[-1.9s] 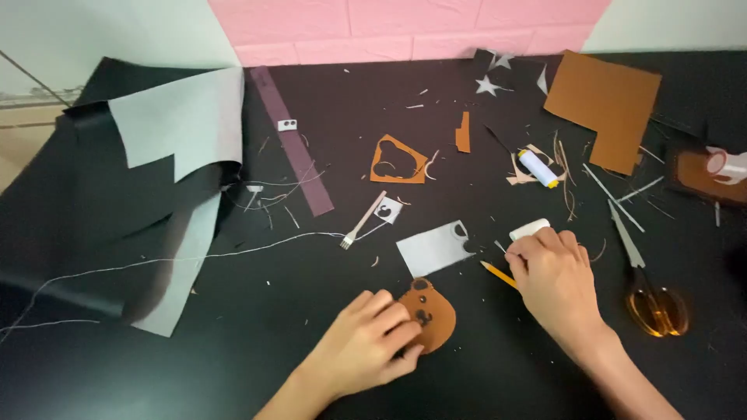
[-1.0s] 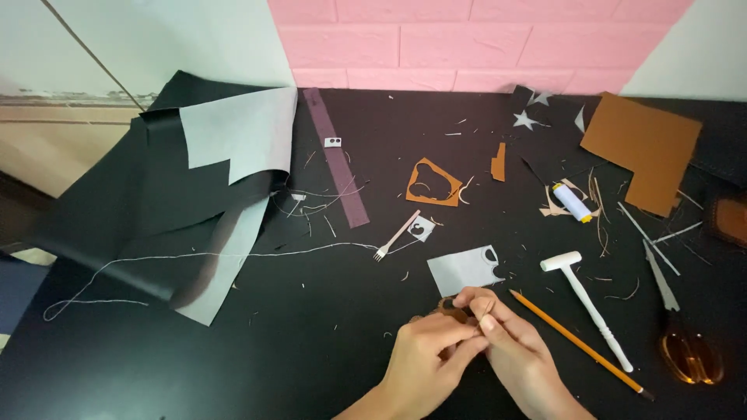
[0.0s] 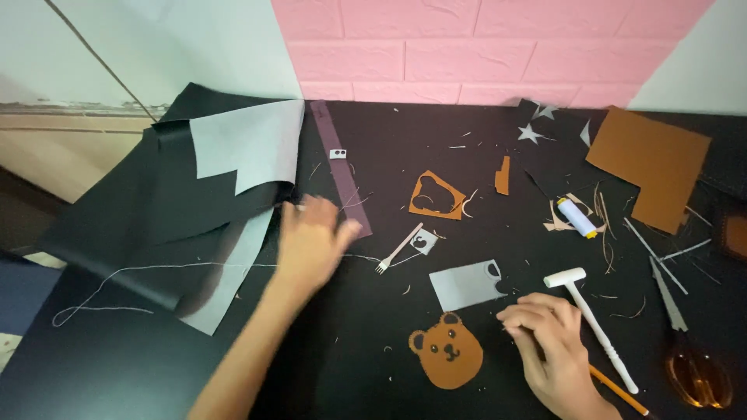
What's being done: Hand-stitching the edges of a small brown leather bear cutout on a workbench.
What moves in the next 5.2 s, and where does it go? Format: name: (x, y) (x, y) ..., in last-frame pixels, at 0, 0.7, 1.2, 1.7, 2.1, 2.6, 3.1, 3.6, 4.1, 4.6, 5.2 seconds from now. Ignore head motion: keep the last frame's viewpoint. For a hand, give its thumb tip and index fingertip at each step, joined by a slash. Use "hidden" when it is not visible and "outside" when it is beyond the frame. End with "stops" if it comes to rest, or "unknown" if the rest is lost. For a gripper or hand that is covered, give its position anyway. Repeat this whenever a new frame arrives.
sewing needle: hidden hidden hidden hidden hidden hidden hidden hidden (399, 306) (413, 307) (461, 353)
thin black thread: hidden hidden hidden hidden hidden (476, 342) (463, 356) (476, 362) (471, 356) (471, 362) (486, 357)
short white thread: (340, 236) (350, 258) (352, 254) (339, 234) stops
left hand: (356, 224)/(334, 216) (357, 229)/(354, 219) (348, 216)/(341, 216) (337, 192)/(333, 195) (321, 169)/(328, 175) (462, 358)/(464, 353) (372, 323)/(375, 326) (478, 370)/(479, 354) (388, 301)/(398, 299) (418, 327)/(416, 301) (456, 354)/(461, 350)
right hand: (512, 325)/(505, 327) (513, 319)/(507, 315) (519, 320)/(513, 316) (519, 320)/(513, 315) (527, 322)/(516, 317) (537, 326)/(524, 344) (559, 318)/(563, 320) (480, 372)/(472, 357) (521, 346)/(512, 347) (513, 340)/(495, 327) (503, 349)/(493, 362)

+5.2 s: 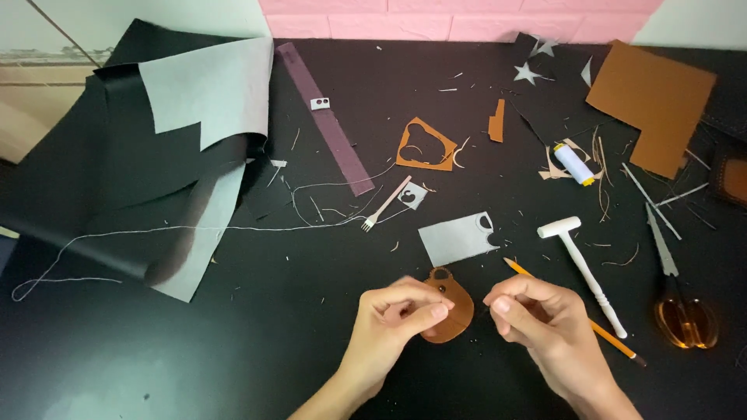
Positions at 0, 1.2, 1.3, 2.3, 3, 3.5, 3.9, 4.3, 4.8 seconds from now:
sewing needle: (453, 304) (456, 311) (458, 311) (497, 378) (500, 391) (500, 395) (499, 398) stops
thin black thread: (479, 307) (469, 307) (470, 306) (426, 313) (427, 317) stops
left hand: (448, 306)/(453, 301) (452, 315)/(452, 302) (457, 319)/(455, 302) (483, 376)/(499, 386) (494, 389)/(485, 384) (496, 396)/(484, 394) stops
right hand: (496, 298)/(485, 311) (479, 306)/(466, 309) (481, 308)/(469, 308) (492, 352)/(488, 358) (516, 380)/(498, 380) (565, 410)/(510, 385) (522, 409)/(498, 390) (508, 399)/(493, 392) (535, 410)/(489, 393)

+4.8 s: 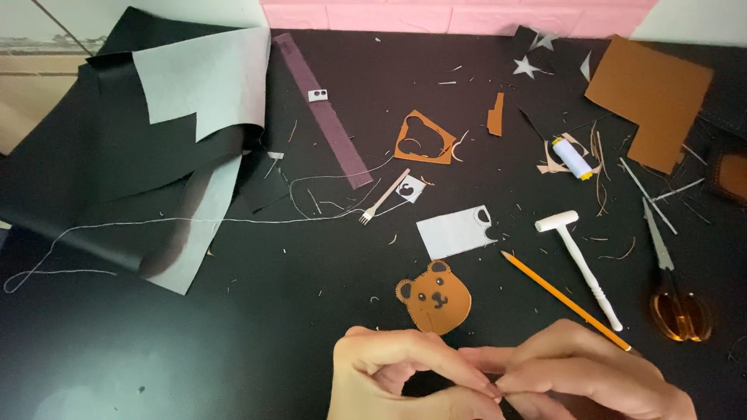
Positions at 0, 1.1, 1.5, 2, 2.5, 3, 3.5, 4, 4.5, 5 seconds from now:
left hand: (497, 396)/(486, 390) (500, 396)/(487, 384) (500, 392)/(489, 385) (497, 397)/(487, 378) (499, 397)/(488, 382) (495, 395)/(490, 378) (500, 401)/(488, 385) (497, 404)/(486, 384) (494, 397)/(480, 371) (496, 399)/(476, 367)
right hand: (537, 405)/(490, 388) (514, 384)/(497, 388) (523, 393)/(500, 383) (513, 386)/(496, 390) (513, 383)/(496, 383) (532, 404)/(501, 386) (516, 388)/(497, 391) (517, 395)/(495, 389) (523, 409)/(499, 384) (507, 392)/(498, 388)

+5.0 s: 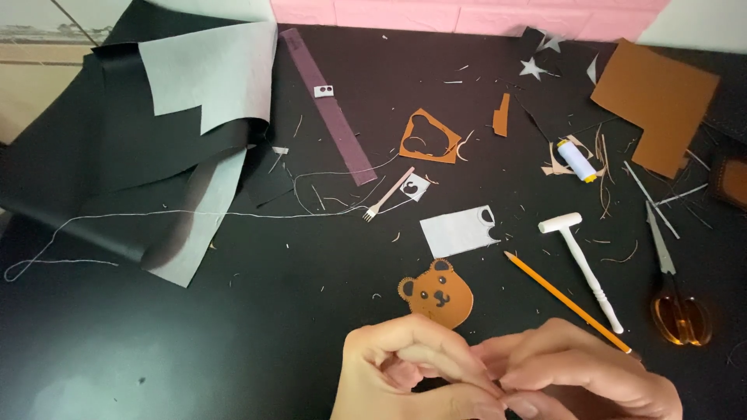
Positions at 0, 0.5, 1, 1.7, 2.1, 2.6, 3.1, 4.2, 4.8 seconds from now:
sewing needle: (504, 398) (504, 397) (506, 401) (507, 390) (512, 380) (491, 345) (493, 300) (486, 299) (489, 311)
thin black thread: hidden hidden hidden hidden (522, 374) (509, 341) hidden hidden hidden
left hand: (500, 401)/(481, 369) (498, 401)/(479, 366) (498, 405)/(481, 366) (499, 390)/(477, 357) (504, 389)/(481, 349) (487, 359)/(470, 322) (485, 295)/(493, 270) (473, 289)/(477, 296) (484, 317)/(484, 319)
right hand: (511, 395)/(502, 390) (519, 395)/(502, 387) (513, 406)/(501, 388) outside/(512, 381) (551, 376)/(519, 367) (577, 335)/(563, 355) (497, 290)/(515, 281) (494, 305)/(482, 312) (501, 315)/(492, 319)

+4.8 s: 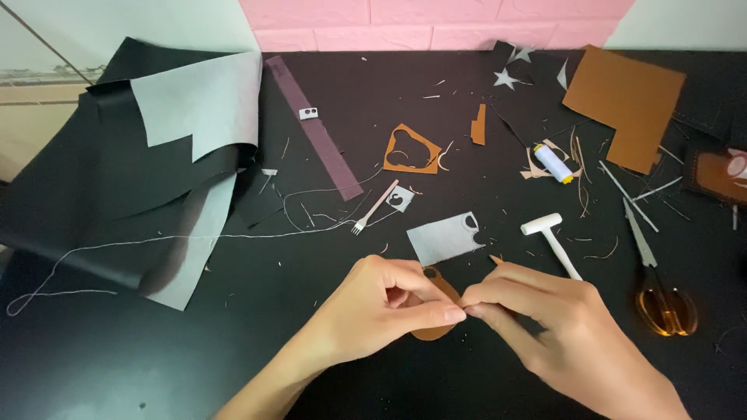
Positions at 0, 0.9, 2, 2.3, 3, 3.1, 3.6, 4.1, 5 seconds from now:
left hand: (459, 314)/(461, 316) (466, 305)/(468, 304) (465, 298)/(463, 305) (471, 306)/(471, 318) (462, 312)/(466, 310) (462, 309)/(465, 316) (458, 314)/(470, 313) stops
right hand: (475, 311)/(466, 315) (466, 316)/(459, 330) (476, 305)/(477, 308) (478, 306)/(486, 311) (482, 321)/(474, 311) (479, 313)/(478, 304) (473, 308)/(479, 302) (468, 317)/(476, 307) (475, 322)/(473, 318)

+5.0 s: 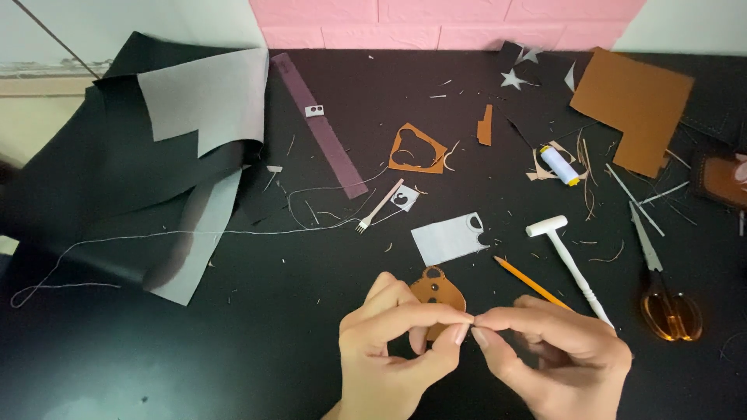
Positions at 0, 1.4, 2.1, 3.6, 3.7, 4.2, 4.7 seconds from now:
sewing needle: (472, 324) (463, 340) (463, 325) (450, 287) (445, 289) (449, 298) (456, 305)
thin black thread: hidden hidden hidden (459, 288) (457, 296) (465, 306) (474, 308)
left hand: (465, 320)/(469, 316) (437, 322)/(432, 332) (437, 309)/(443, 323) (443, 301)/(448, 301) (433, 293)/(439, 295) (437, 299)/(442, 301) (443, 304)/(448, 306)
right hand: (477, 325)/(475, 321) (474, 342)/(462, 345) (480, 330)/(467, 331) (457, 334)/(448, 311) (460, 340)/(456, 320) (498, 331)/(519, 258) (487, 322)/(478, 305)

